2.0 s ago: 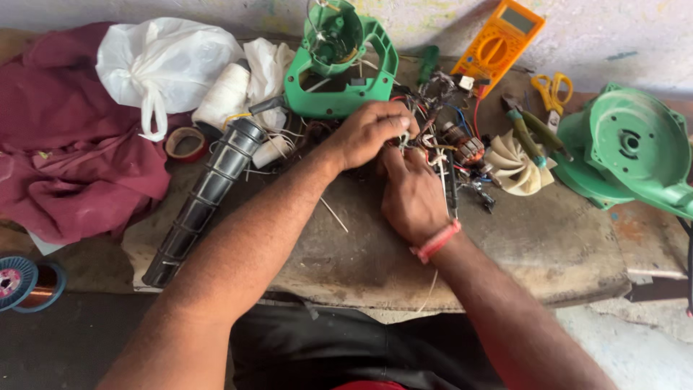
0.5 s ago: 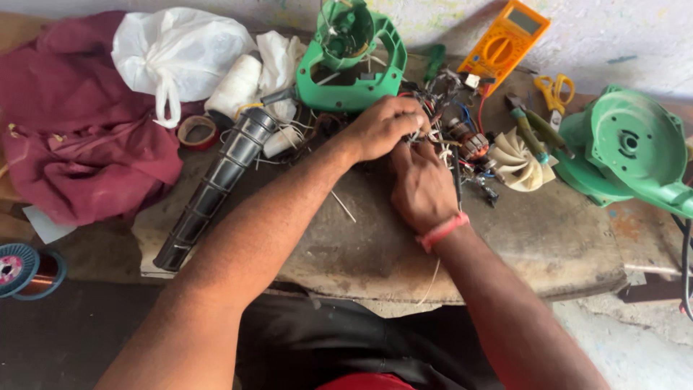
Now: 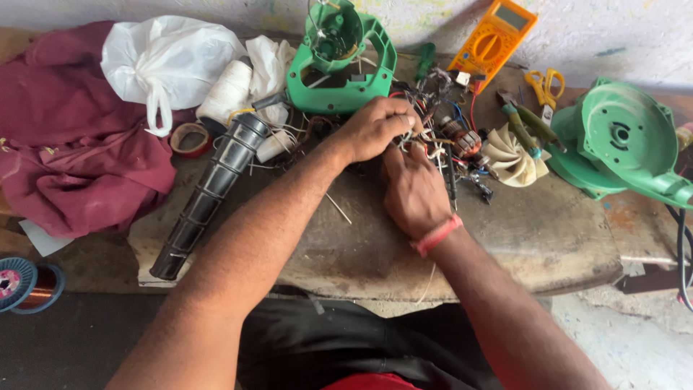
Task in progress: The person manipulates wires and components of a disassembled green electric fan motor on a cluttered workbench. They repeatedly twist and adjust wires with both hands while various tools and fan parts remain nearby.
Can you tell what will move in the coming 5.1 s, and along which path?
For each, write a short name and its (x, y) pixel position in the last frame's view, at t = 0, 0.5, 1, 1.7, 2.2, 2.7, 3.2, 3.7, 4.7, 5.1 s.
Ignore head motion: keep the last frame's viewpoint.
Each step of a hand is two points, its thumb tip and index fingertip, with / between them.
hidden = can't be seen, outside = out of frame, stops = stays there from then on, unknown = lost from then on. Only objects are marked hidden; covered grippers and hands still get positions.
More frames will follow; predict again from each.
metal motor stator with wire windings: (405, 138) (409, 137) (411, 139) (407, 135) (404, 133) (410, 126) (410, 126) (407, 127) (406, 122) (397, 125)
left hand: (412, 120)/(419, 129) (413, 126)/(418, 132) (414, 125)/(420, 133) (411, 124)/(418, 131) (413, 117)/(415, 128) (414, 100)/(405, 111) (410, 101)/(403, 107) (404, 107)/(401, 94) (412, 119)/(405, 93) (403, 112)/(402, 105)
right hand: (398, 176)/(393, 164) (401, 180)/(398, 167) (400, 172)/(393, 168) (397, 176)/(393, 168) (408, 180)/(396, 173) (414, 140)/(412, 113) (414, 140)/(413, 115) (412, 142)/(412, 120) (428, 126)/(429, 111) (420, 152)/(411, 142)

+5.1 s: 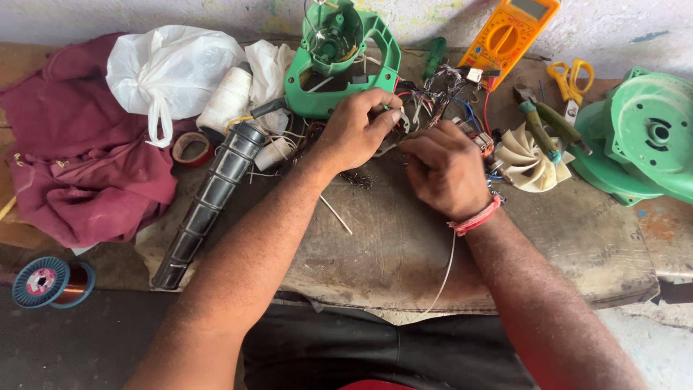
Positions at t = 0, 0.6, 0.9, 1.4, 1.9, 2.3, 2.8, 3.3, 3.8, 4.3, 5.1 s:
metal motor stator with wire windings: (393, 128) (407, 131) (401, 128) (397, 128) (403, 126) (393, 130) (401, 126) (401, 132) (395, 131) (400, 132) (400, 134)
left hand: (398, 114)/(398, 106) (413, 116)/(417, 122) (410, 104)/(414, 128) (410, 104)/(416, 126) (408, 102)/(414, 129) (406, 103)/(413, 127) (405, 105)/(412, 130) stops
right hand: (416, 157)/(404, 148) (404, 170)/(387, 147) (386, 171)/(377, 148) (400, 169)/(392, 146) (405, 166)/(394, 159) (399, 169)/(388, 164) (403, 166)/(391, 160) (400, 169)/(389, 164) (396, 174)/(387, 164) (395, 178)/(389, 165) (392, 179)/(385, 172)

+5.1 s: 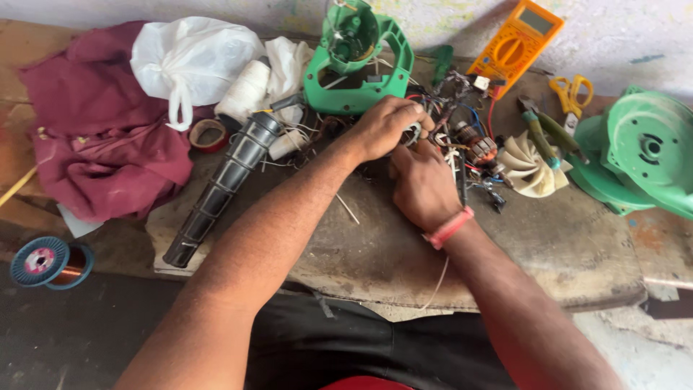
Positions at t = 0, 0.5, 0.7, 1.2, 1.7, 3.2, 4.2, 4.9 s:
thin dark knife blade: (463, 179) (463, 179) (463, 179) (463, 179) (463, 179) (457, 156) (429, 157) (409, 138)
left hand: (417, 109)/(426, 128) (415, 109)/(422, 129) (416, 109)/(423, 127) (416, 111)/(424, 127) (413, 107)/(421, 128) (415, 118)/(422, 119) (412, 117)/(407, 117) (416, 105)/(403, 117)
right hand: (401, 176)/(395, 168) (405, 174)/(399, 167) (399, 175)/(394, 167) (402, 176)/(398, 159) (398, 174)/(394, 168) (462, 157)/(463, 147) (419, 162)/(430, 159) (407, 159)/(402, 145)

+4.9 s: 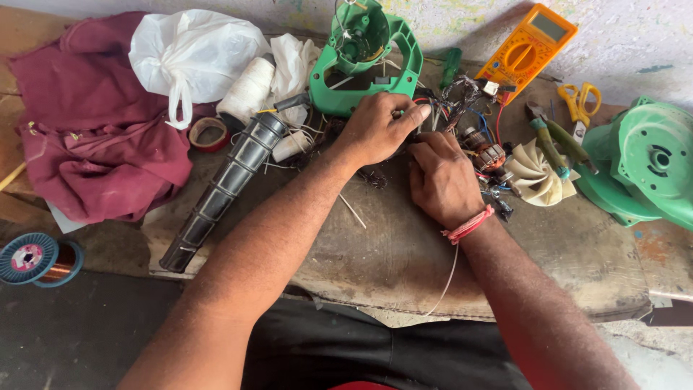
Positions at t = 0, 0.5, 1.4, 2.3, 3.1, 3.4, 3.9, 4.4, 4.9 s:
left hand: (427, 109)/(412, 120) (428, 108)/(410, 120) (437, 108)/(414, 125) (432, 106)/(415, 123) (437, 106)/(418, 110) (433, 107)/(406, 122) (429, 106)/(399, 127) (426, 107)/(406, 122) (425, 105)/(407, 119)
right hand: (415, 164)/(411, 150) (423, 160)/(422, 139) (414, 161)/(412, 149) (405, 162)/(409, 146) (410, 167)/(409, 146) (410, 165)/(407, 142) (414, 171)/(411, 158) stops

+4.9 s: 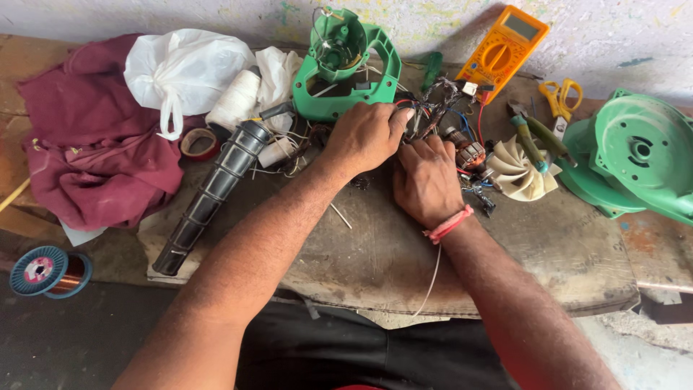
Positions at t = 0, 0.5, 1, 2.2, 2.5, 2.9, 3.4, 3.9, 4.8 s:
metal motor stator with wire windings: (401, 135) (390, 139) stops
thin dark knife blade: hidden (424, 147) (402, 152) (418, 155) (420, 155) (416, 152) (422, 158) (412, 157) (403, 152)
left hand: (408, 111)/(393, 124) (401, 97)/(385, 117) (401, 100)/(380, 123) (400, 102)/(381, 124) stops
right hand: (398, 168)/(401, 161) (413, 154)/(437, 156) (397, 157)/(406, 153) (409, 157)/(410, 145) (414, 157)/(416, 153) (401, 158)/(408, 136) (413, 154)/(422, 158) (409, 158)/(404, 147) (398, 156)/(402, 151)

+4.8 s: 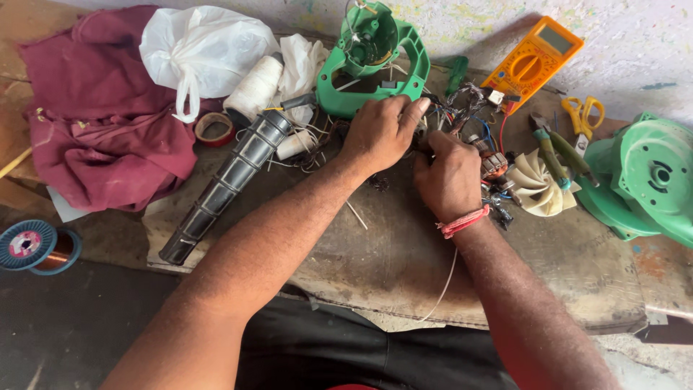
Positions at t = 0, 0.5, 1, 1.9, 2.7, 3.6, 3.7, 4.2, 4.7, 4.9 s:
metal motor stator with wire windings: (415, 138) (417, 134) (424, 129) (427, 136) stops
left hand: (426, 101)/(407, 120) (427, 101)/(408, 120) (433, 109)/(424, 110) (441, 116)/(437, 125) (442, 117)/(420, 130) (441, 116)/(423, 129) (440, 114)/(422, 127) (436, 113)/(419, 129) (439, 114)/(424, 123) (435, 111)/(421, 121)
right hand: (421, 154)/(426, 149) (413, 156)/(412, 150) (428, 172)/(417, 148) (417, 160)/(425, 154) (422, 168)/(422, 155) (413, 167)/(417, 157) (418, 163)/(419, 150) (421, 163)/(429, 157) (418, 169)/(422, 161) (468, 145)/(471, 147)

